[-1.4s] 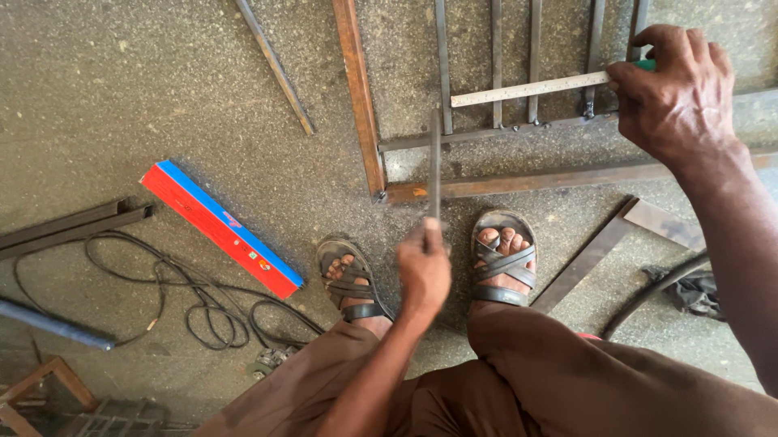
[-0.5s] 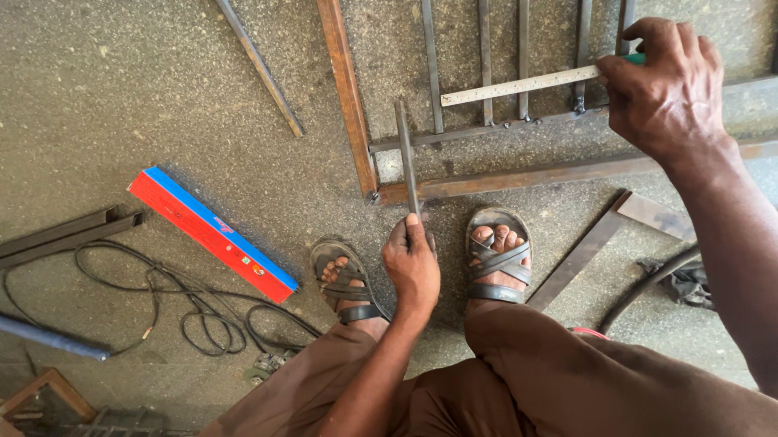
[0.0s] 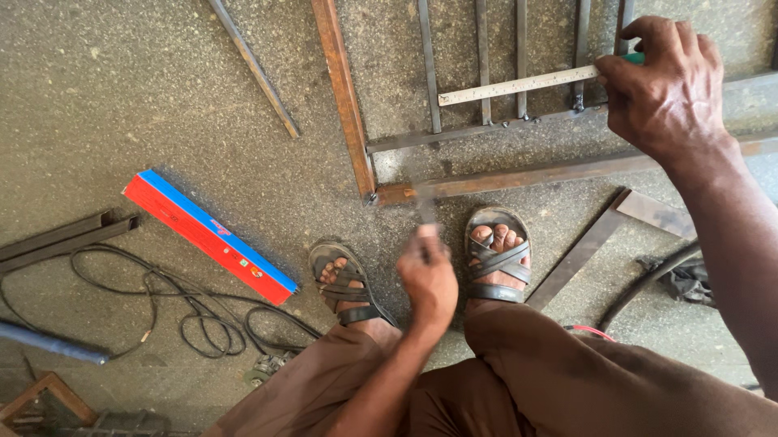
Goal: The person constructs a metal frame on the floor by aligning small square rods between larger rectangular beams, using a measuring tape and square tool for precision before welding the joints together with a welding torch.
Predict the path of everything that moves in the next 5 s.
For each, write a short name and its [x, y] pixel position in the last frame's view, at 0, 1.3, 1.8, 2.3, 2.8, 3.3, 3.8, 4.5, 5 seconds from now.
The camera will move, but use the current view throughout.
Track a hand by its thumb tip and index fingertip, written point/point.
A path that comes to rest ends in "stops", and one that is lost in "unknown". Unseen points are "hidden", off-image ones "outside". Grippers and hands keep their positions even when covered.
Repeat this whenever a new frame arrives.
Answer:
short square metal rod: [422, 194] [398, 165] [397, 158] [401, 160] [408, 156] [395, 167] [385, 160] [423, 162] [399, 155]
green and white tape measure: [635, 61] hidden hidden hidden [630, 86] [633, 87] [628, 89] [635, 84] [632, 81]
left hand: [425, 231]/[438, 227] [408, 215]/[424, 212] [408, 213]/[423, 210] [409, 214]/[426, 212] [414, 213]/[431, 212] [410, 217]/[429, 213] [408, 213]/[431, 207] [420, 214]/[441, 220] [406, 207]/[428, 208]

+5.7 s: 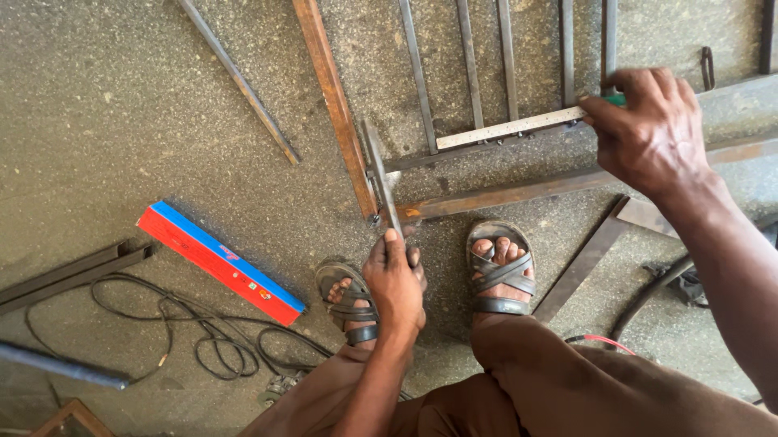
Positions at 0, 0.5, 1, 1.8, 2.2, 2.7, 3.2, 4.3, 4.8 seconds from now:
short square metal rod: [382, 182] [400, 195] [377, 164] [320, 157] [356, 135] [561, 216] [552, 265] stops
green and white tape measure: [615, 102] [534, 230] [524, 230] [524, 230] [524, 230] [524, 230] hidden [496, 184] [624, 72]
thin square steel bar: [417, 70] [417, 70] [417, 70] [417, 70] [417, 70] [417, 70] [385, 55] [387, 43] [387, 43]
left hand: [392, 233]/[414, 231] [432, 241]/[454, 247] [415, 153]/[422, 157] [354, 163]/[314, 160] [354, 161]/[312, 160] [397, 149]/[378, 141] [403, 145]/[384, 147] [478, 179]/[476, 185] [385, 130]/[380, 132]
right hand: [598, 117]/[584, 107] [499, 244]/[493, 222] [476, 144]/[478, 135] [411, 130]/[382, 116] [457, 147]/[465, 127] [581, 254]/[605, 250] [498, 250]/[495, 215] [484, 194]/[490, 164] [615, 85]/[606, 82]

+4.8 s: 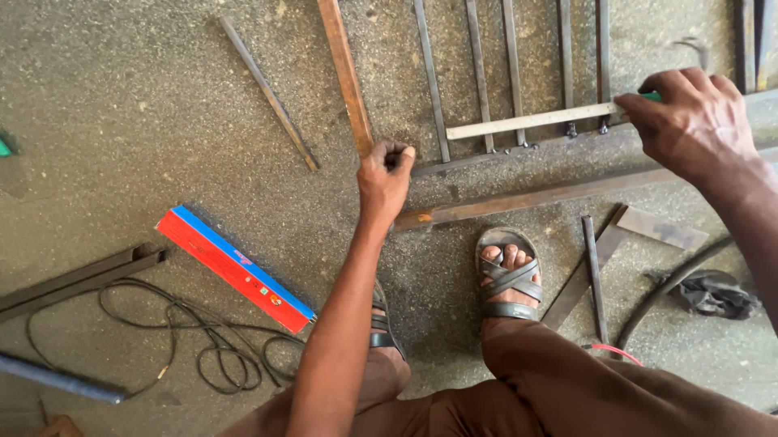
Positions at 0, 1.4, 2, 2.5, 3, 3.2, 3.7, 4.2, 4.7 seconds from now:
green and white tape measure: [649, 100] [638, 170] [562, 285] stops
welding electrode holder with electrode: [766, 246] [766, 246] [766, 246] [751, 249] [719, 345] [680, 360] [588, 309] [566, 309] [560, 315]
thin square steel bar: [432, 75] [432, 77] [428, 64] [428, 77] [426, 57] [429, 55] [424, 55] [428, 61] [428, 65]
left hand: [412, 153]/[406, 156] [446, 168]/[425, 162] [447, 164]/[428, 160] [415, 157]/[410, 138] [431, 39]/[400, 28] [436, 49]/[407, 43] [423, 45]/[404, 39] stops
right hand: [636, 112]/[626, 109] [619, 164]/[616, 155] [713, 248]/[773, 247] [724, 265]/[760, 265] [690, 321]/outside [612, 337]/[741, 346] [546, 330]/[607, 265] [538, 336]/[581, 261] [534, 338]/[573, 266]

